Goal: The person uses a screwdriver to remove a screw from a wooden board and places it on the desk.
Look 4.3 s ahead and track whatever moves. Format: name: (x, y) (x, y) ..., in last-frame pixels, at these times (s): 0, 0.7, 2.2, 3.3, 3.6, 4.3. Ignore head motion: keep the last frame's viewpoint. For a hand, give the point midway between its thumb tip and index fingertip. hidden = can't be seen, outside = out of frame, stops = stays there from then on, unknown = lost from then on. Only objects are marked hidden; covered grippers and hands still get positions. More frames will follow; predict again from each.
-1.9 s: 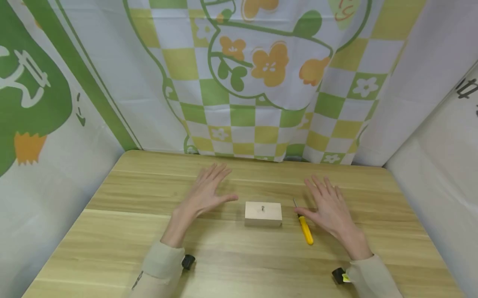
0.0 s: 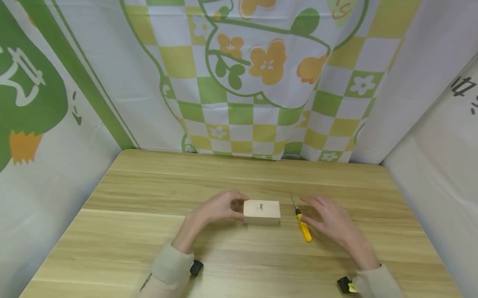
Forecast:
yellow-handled screwdriver: (302, 223) (302, 223) (300, 221) (300, 212) (300, 206) (293, 200)
right hand: (293, 206) (292, 219) (292, 231) (291, 211) (291, 205) (285, 194)

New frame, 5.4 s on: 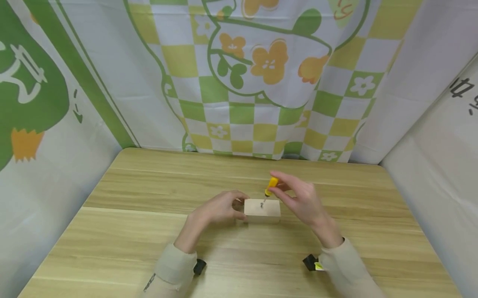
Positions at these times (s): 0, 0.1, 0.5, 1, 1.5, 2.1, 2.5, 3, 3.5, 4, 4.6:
right hand: (262, 183) (261, 183) (258, 182) (255, 181) (251, 180) (253, 181) (257, 182) (258, 180) (258, 183) (258, 184) (255, 181)

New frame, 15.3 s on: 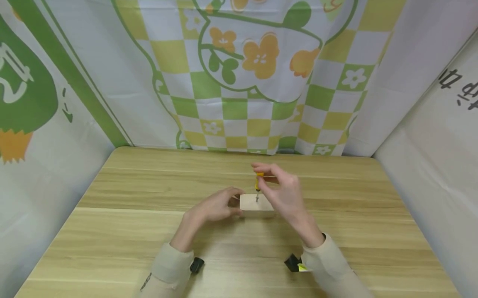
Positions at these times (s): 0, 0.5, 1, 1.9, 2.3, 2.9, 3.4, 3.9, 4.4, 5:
yellow-handled screwdriver: (258, 181) (260, 182) (262, 181) (262, 180) (264, 180) (264, 181) (264, 180) (264, 181) (271, 181) (280, 180)
right hand: (250, 175) (251, 174) (251, 174) (254, 174) (256, 173) (254, 173) (255, 172) (260, 173) (268, 175) (278, 174)

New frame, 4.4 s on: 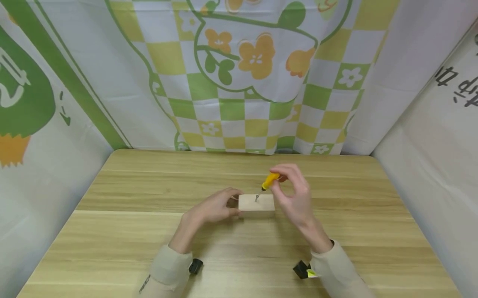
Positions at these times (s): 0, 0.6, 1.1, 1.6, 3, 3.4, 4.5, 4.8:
yellow-handled screwdriver: (269, 181) (278, 180) (286, 179) (295, 179) (307, 189) (309, 190) (305, 203) (304, 206)
left hand: (237, 202) (237, 202) (237, 202) (237, 201) (244, 195) (251, 195) stops
right hand: (265, 175) (275, 174) (284, 174) (293, 178) (305, 187) (306, 190) (294, 208) (292, 212)

